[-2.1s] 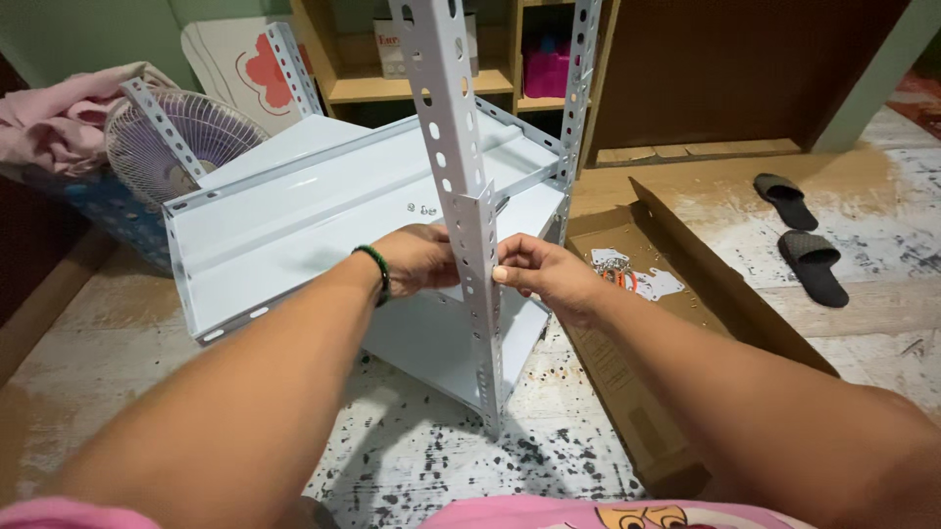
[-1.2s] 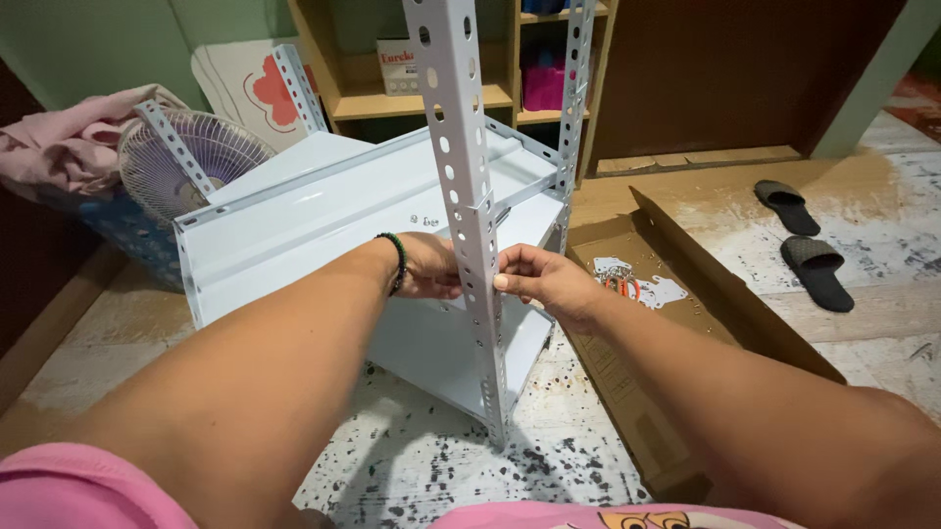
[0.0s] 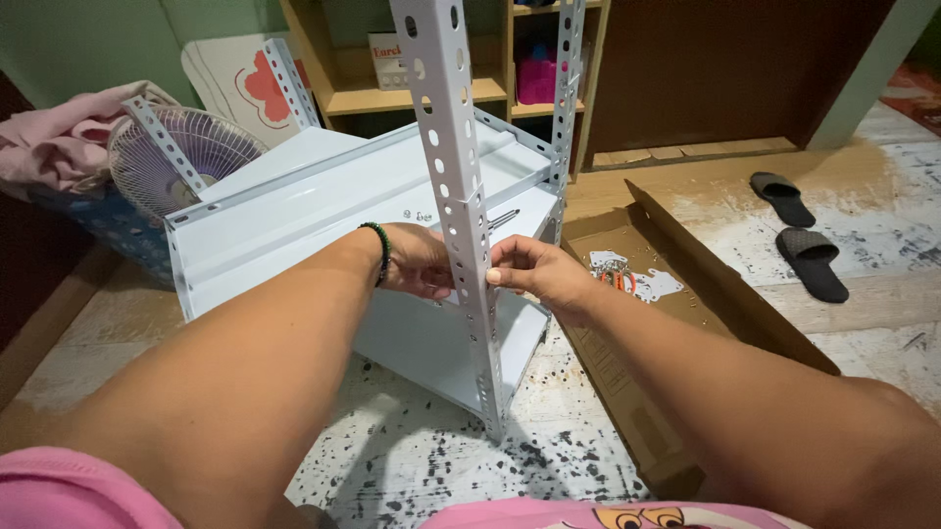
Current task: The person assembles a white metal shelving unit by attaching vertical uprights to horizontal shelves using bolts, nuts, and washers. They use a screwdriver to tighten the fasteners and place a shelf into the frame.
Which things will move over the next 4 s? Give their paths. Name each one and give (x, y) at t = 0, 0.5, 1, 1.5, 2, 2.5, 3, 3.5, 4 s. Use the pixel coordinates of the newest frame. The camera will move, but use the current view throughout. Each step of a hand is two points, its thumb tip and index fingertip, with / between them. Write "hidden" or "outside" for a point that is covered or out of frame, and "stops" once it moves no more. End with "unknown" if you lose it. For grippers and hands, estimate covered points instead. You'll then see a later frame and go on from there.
left hand: (477, 268)/(473, 268) (473, 262)/(473, 270) (475, 261)/(475, 264) (475, 275)/(475, 280) (469, 263)/(475, 275) (473, 270)/(477, 288) (464, 252)/(465, 263) (467, 243)/(481, 245) (412, 163)/(462, 173)

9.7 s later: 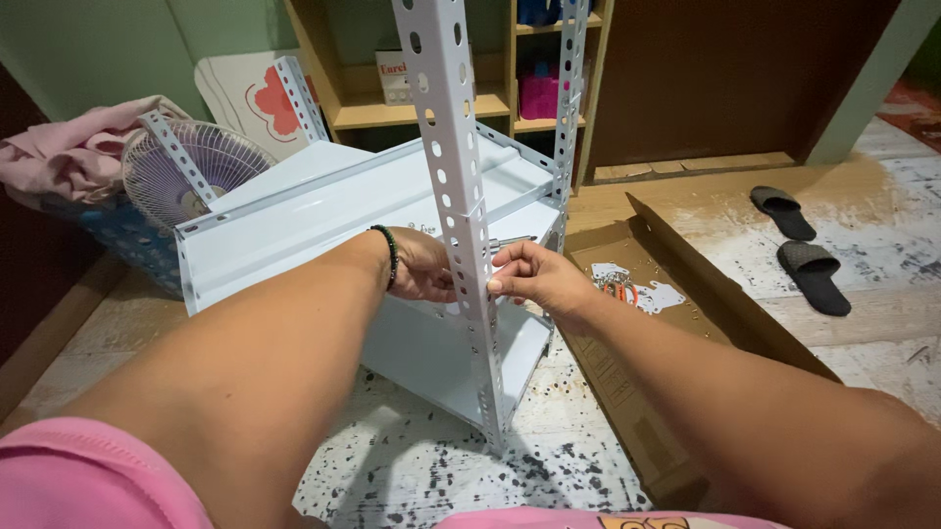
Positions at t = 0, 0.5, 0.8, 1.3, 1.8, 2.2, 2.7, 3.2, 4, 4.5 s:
left hand: (475, 266)/(483, 272) (482, 271)/(482, 277) (482, 273)/(486, 277) (405, 208)/(410, 203) (396, 230)/(404, 227) (410, 202)/(414, 202) (461, 199)/(474, 195) (477, 199)/(485, 193) (480, 206)/(490, 201) (484, 205)/(484, 203)
right hand: (494, 283)/(495, 265) (492, 285)/(493, 268) (492, 283)/(493, 271) (488, 209)/(485, 212) (453, 202)/(450, 199) (458, 190)/(454, 192) (507, 187)/(504, 183) (500, 218)/(494, 210) stops

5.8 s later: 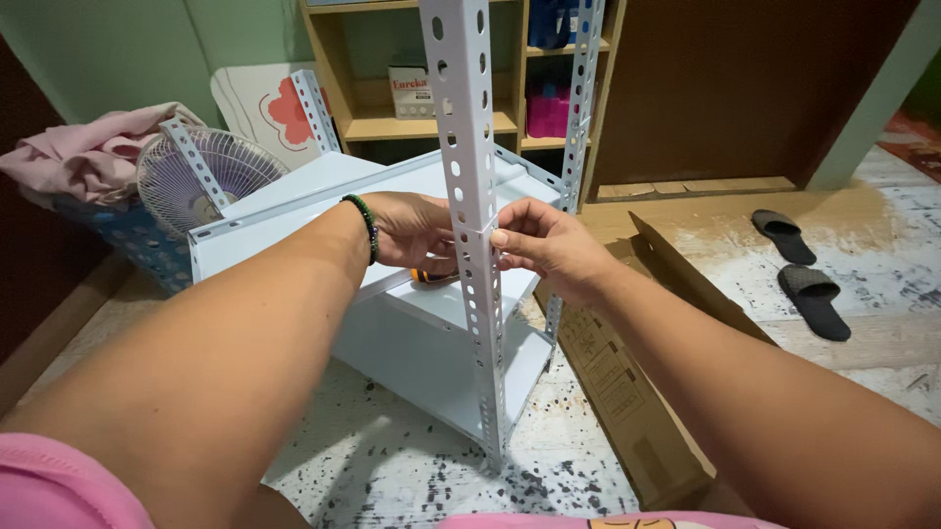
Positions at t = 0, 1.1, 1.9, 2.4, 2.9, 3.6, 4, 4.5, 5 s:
left hand: (485, 224)/(483, 227) (484, 228)/(487, 240) (474, 188)/(474, 209) (484, 202)/(485, 215) (476, 178)/(486, 200) (484, 232)/(481, 244) (494, 227)/(484, 240) (420, 188)/(419, 195) (403, 240)/(407, 231)
right hand: (497, 236)/(497, 226) (500, 235)/(500, 227) (501, 234)/(504, 225) (502, 234)/(506, 229) (503, 234)/(508, 228) (502, 235)/(507, 229) (500, 236)/(507, 230) (512, 218)/(507, 222) (437, 222)/(440, 215)

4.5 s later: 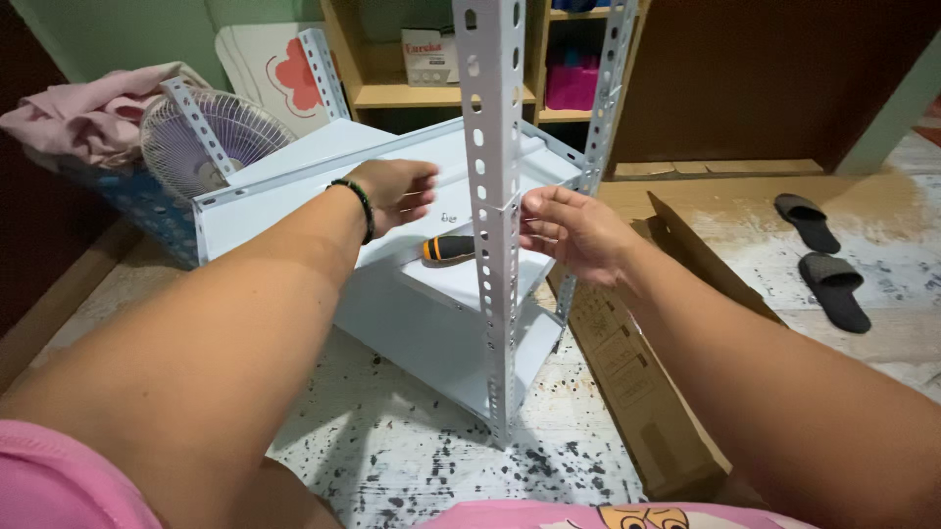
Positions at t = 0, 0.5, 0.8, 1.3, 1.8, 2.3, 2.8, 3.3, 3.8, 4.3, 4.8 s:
white metal shelving unit: (482, 301) (482, 301) (482, 301) (482, 301) (482, 301) (456, 290) (443, 294) (431, 287) (442, 295) (464, 283) (464, 283)
left hand: (436, 168)/(435, 176) (418, 222)/(422, 213) (434, 227)/(436, 218) (431, 210)/(432, 209) (440, 249)/(454, 244) (401, 283)/(404, 280) (433, 311)/(432, 294) (476, 306)/(476, 290) (517, 244)/(530, 235) (496, 241)/(501, 232) (528, 205)/(526, 198)
right hand: (533, 202)/(527, 205) (453, 204)/(456, 196) (444, 225)/(448, 218) (490, 185)/(481, 196) (517, 239)/(504, 248) (510, 232)/(494, 241) (553, 221)/(536, 229) (596, 208)/(591, 219) (604, 216)/(593, 221) (583, 230)/(578, 237) (628, 228)/(622, 226)

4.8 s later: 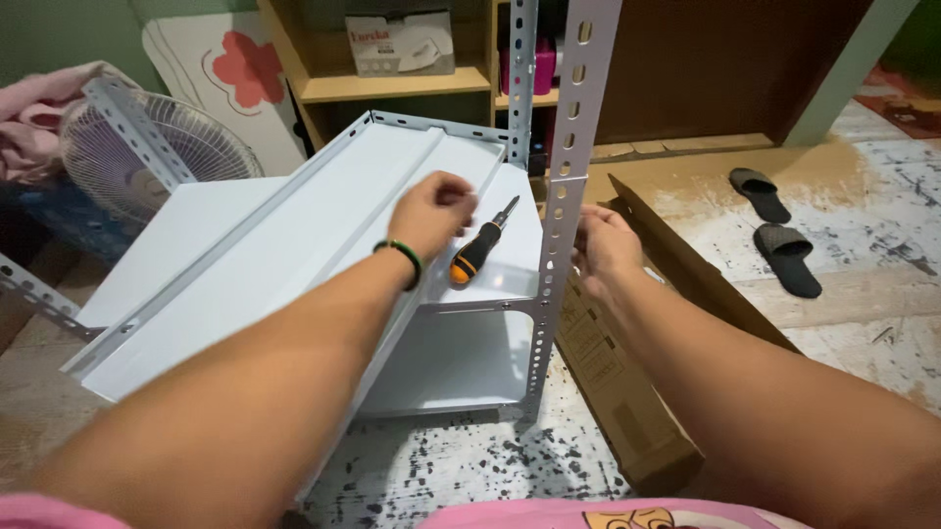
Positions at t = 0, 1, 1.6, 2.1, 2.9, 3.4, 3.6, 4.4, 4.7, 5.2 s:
small silver bolt: hidden (587, 168) (553, 184) (555, 182) hidden hidden hidden hidden hidden hidden
left hand: (474, 200)/(471, 193) (559, 178)/(543, 186) (547, 173)/(532, 178) (547, 180)/(541, 177) (538, 182)/(537, 172) (536, 180)/(539, 185) (536, 179)/(539, 184) (550, 186)/(542, 199) (536, 189)/(538, 197) (539, 178)/(533, 208)
right hand: (576, 213)/(570, 211) (596, 171)/(590, 159) (564, 189)/(562, 182) (555, 179)/(585, 158) (548, 190)/(547, 163) (552, 195)/(551, 171) (552, 194)/(551, 170) (551, 199)/(550, 170) stops

